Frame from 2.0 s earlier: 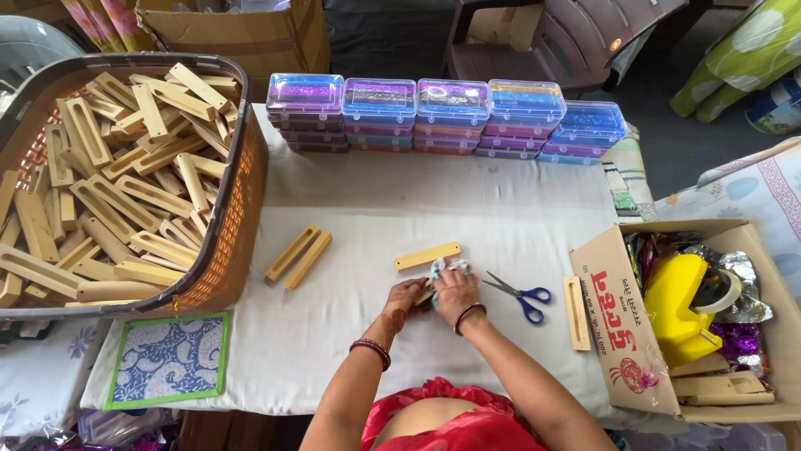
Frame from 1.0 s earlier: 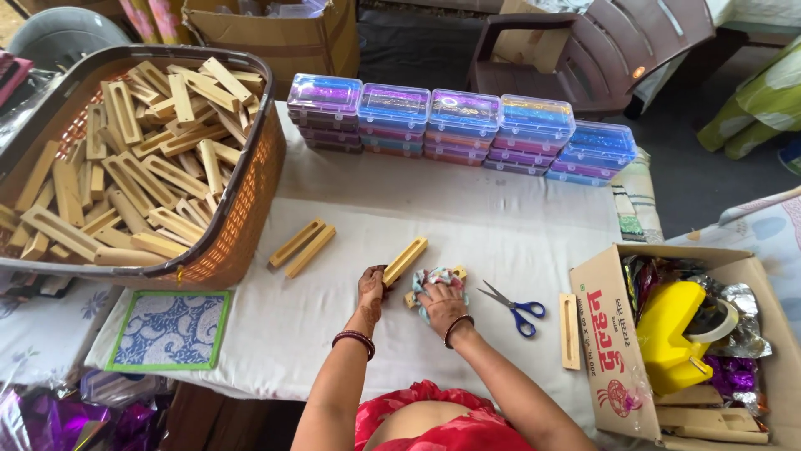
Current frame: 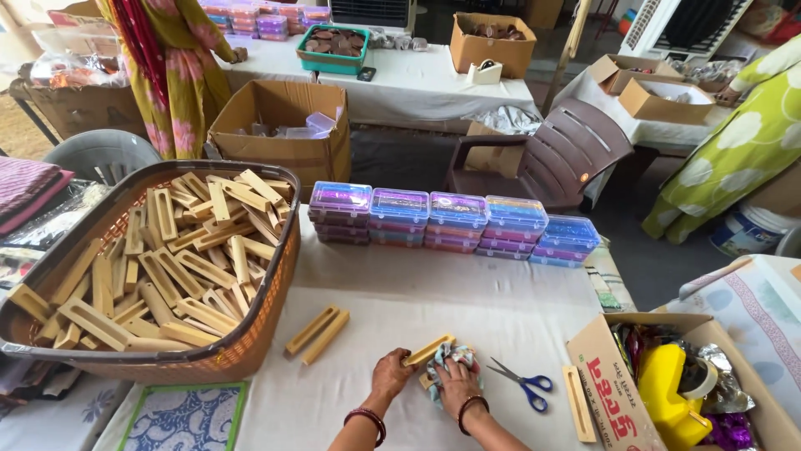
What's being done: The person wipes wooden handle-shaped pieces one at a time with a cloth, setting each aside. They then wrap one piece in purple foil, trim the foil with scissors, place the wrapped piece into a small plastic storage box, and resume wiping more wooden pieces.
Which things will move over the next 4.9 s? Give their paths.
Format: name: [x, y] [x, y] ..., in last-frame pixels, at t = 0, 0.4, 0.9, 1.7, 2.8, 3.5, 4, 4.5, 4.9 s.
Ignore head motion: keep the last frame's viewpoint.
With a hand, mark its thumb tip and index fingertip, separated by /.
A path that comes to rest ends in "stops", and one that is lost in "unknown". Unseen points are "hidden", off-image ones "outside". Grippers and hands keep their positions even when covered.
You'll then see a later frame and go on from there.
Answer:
light blue patterned cloth: [452, 366] [439, 368] [457, 349] [440, 355] [443, 338] [451, 351] [439, 342] [450, 347] [442, 350]
slotted wooden handle piece: [444, 370] [444, 370] [437, 371] [445, 358] [428, 356] [427, 360] [424, 355] [420, 362] [421, 366]
left hand: [418, 365]/[408, 352] [407, 375]/[408, 356] [410, 369]/[413, 347] [417, 379]/[417, 343] [409, 371]/[397, 339] [414, 380]/[410, 355] [421, 364]/[418, 354] [405, 360]/[410, 361] [403, 357]/[410, 365]
right hand: [443, 391]/[437, 365] [432, 383]/[426, 374] [448, 365]/[444, 349] [433, 375]/[423, 362] [445, 353]/[438, 336] [441, 378]/[438, 353] [448, 357]/[438, 340] [450, 365]/[443, 349] [442, 379]/[429, 356]

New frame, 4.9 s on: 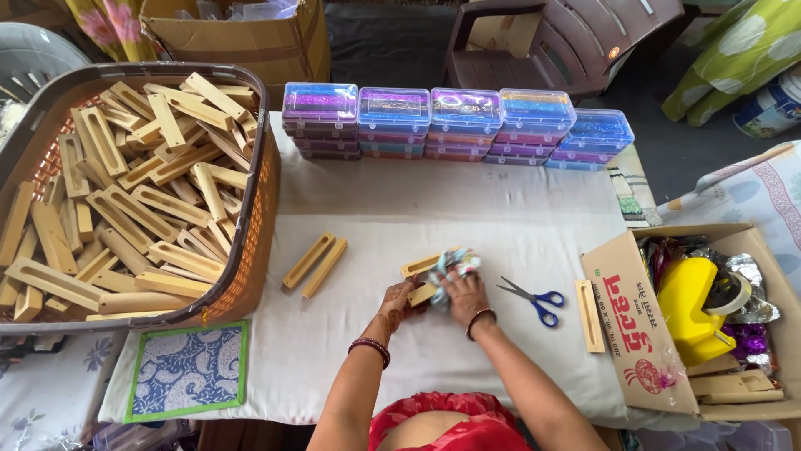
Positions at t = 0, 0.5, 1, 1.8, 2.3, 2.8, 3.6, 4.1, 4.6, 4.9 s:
light blue patterned cloth: [453, 269] [433, 281] [454, 277] [488, 251] [488, 252] [487, 254] [454, 267] [471, 270] [456, 270] [484, 261]
slotted wooden handle piece: [431, 263] [431, 263] [438, 258] [447, 272] [444, 275] [442, 276] [441, 273] [441, 269] [444, 261] [441, 268]
slotted wooden handle piece: [433, 288] [443, 294] [451, 298] [451, 298] [451, 298] [451, 298] [451, 298] [451, 298] [450, 290] [449, 285]
left hand: [413, 278]/[420, 284] [409, 269]/[418, 284] [424, 282]/[424, 262] [434, 273]/[442, 275] [432, 275]/[436, 274] [437, 277]/[439, 279] [429, 272]/[439, 275] [433, 286]/[433, 265] [435, 275]/[447, 269] [441, 274]/[443, 283]
right hand: [454, 297]/[440, 276] [422, 316]/[421, 292] [460, 298]/[448, 288] [485, 271]/[480, 253] [480, 269]/[475, 250] [479, 273]/[475, 252] [451, 293]/[437, 280] [473, 287]/[465, 278] [462, 295]/[450, 283] [470, 275]/[465, 268]

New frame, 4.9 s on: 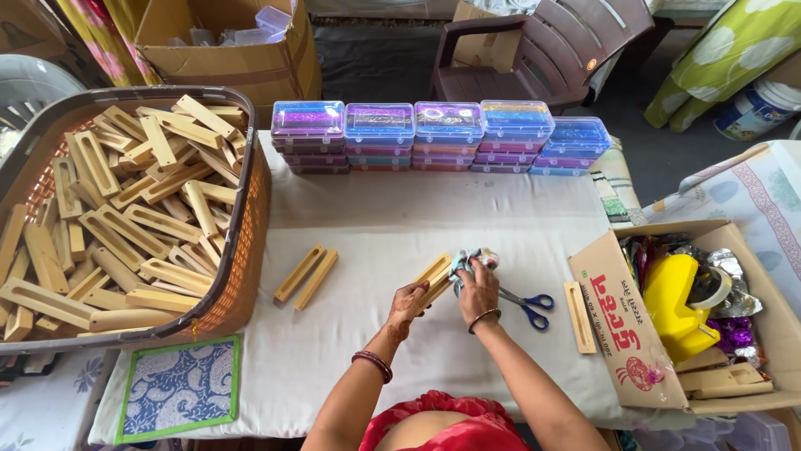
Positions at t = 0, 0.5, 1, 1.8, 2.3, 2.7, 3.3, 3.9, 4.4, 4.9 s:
light blue patterned cloth: [472, 266] [470, 271] [444, 271] [473, 275] [440, 287] [438, 281] [476, 278] [474, 269] [482, 270] [440, 266]
slotted wooden handle piece: [431, 274] [428, 275] [432, 278] [439, 285] [423, 295] [424, 282] [432, 286] [431, 282] [436, 279] [433, 275]
slotted wooden handle piece: [437, 289] [432, 313] [432, 313] [432, 313] [432, 313] [432, 313] [446, 290] [437, 290] [439, 287] [435, 282]
left hand: [430, 280]/[433, 290] [422, 296]/[426, 283] [421, 278]/[431, 282] [421, 283]/[429, 281] [419, 275]/[425, 269] [419, 271]/[426, 263] [435, 320]/[428, 283] [425, 310]/[406, 269] [422, 309]/[403, 266] [419, 309]/[400, 266]
right hand: [459, 280]/[454, 273] [463, 286]/[457, 277] [440, 300]/[433, 283] [483, 266]/[478, 261] [441, 282]/[438, 271] [418, 309]/[421, 295] [480, 266]/[480, 259] [460, 277]/[456, 266] [467, 278]/[465, 263] [432, 287]/[428, 278]

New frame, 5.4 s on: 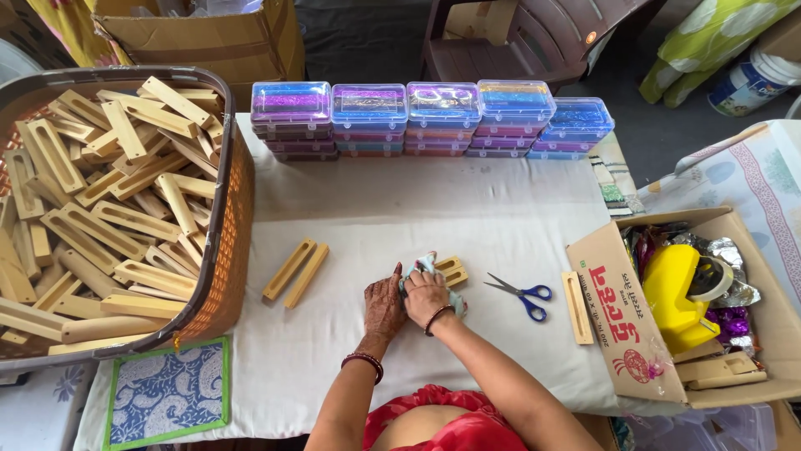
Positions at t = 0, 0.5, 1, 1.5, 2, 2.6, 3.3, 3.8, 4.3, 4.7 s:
light blue patterned cloth: [428, 276] [444, 271] [461, 266] [466, 260] [436, 277] [448, 266] [413, 287] [442, 268] [458, 265] [430, 283]
slotted wooden handle piece: [434, 269] [430, 274] [429, 274] [429, 273] [435, 268] [432, 272] [425, 277] [415, 287] stops
slotted wooden handle piece: [441, 282] [434, 287] [432, 287] [433, 286] [434, 287] [436, 288] [434, 287] [423, 298] [423, 297] [428, 292]
left hand: [408, 299]/[396, 264] [416, 306]/[399, 264] [416, 306]/[399, 265] [415, 307]/[401, 266] [411, 312]/[402, 267] [424, 281]/[424, 271] [391, 282]/[403, 286] stops
right hand: [412, 295]/[414, 282] [425, 285]/[428, 273] [456, 282]/[450, 273] [444, 283]/[443, 266] [423, 305]/[414, 294] [448, 286]/[444, 271] [405, 309]/[395, 298] [428, 290]/[420, 271] [445, 277]/[439, 256] [422, 303]/[410, 295]

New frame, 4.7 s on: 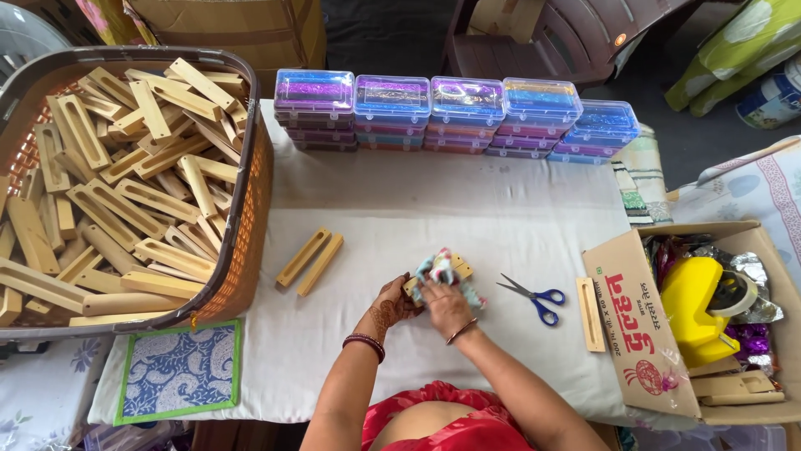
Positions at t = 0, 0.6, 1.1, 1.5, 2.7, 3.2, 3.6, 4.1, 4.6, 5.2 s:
light blue patterned cloth: [443, 276] [434, 273] [438, 270] [469, 253] [472, 253] [464, 257] [432, 279] [492, 253] [441, 260] [451, 251]
slotted wooden handle piece: [432, 276] [438, 268] [441, 264] [430, 277] [430, 277] [429, 277] [437, 266] [435, 255] [429, 256] [428, 266]
slotted wooden handle piece: [441, 284] [446, 279] [448, 275] [437, 287] [437, 287] [435, 289] [445, 276] [440, 260] [433, 273] [432, 280]
left hand: [407, 273]/[419, 280] [403, 273]/[413, 279] [406, 273]/[413, 274] [408, 274]/[416, 277] [407, 276]/[415, 276] [410, 274]/[419, 281] [403, 273]/[414, 279] [417, 268]/[421, 263] [417, 293]/[401, 251] [418, 299]/[407, 253]
right hand: [434, 295]/[422, 286] [408, 304]/[414, 277] [408, 302]/[419, 274] [430, 273]/[452, 249] [435, 271]/[455, 245] [435, 289]/[444, 254] [407, 322]/[411, 290] [488, 261]/[489, 246] [436, 283]/[424, 266] [438, 275]/[434, 254]

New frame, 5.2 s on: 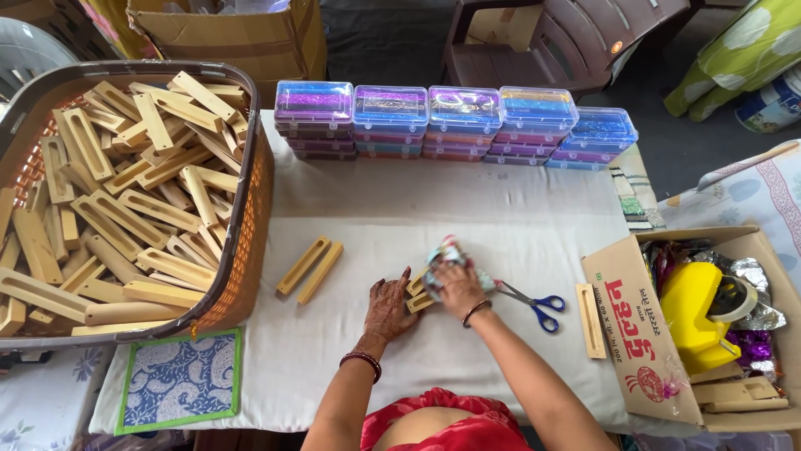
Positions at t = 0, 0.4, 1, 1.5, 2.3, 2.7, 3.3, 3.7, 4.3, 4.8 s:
light blue patterned cloth: [452, 264] [455, 270] [457, 264] [476, 266] [434, 282] [462, 268] [473, 265] [445, 273] [440, 272] [436, 281]
right hand: [439, 289]/[435, 268] [439, 272]/[437, 271] [451, 283]/[441, 270] [458, 288]/[456, 271] [423, 298]/[419, 288] [446, 292]/[441, 269] [451, 281]/[454, 258] [421, 297]/[420, 269] [426, 297]/[418, 274] [425, 303]/[419, 293]

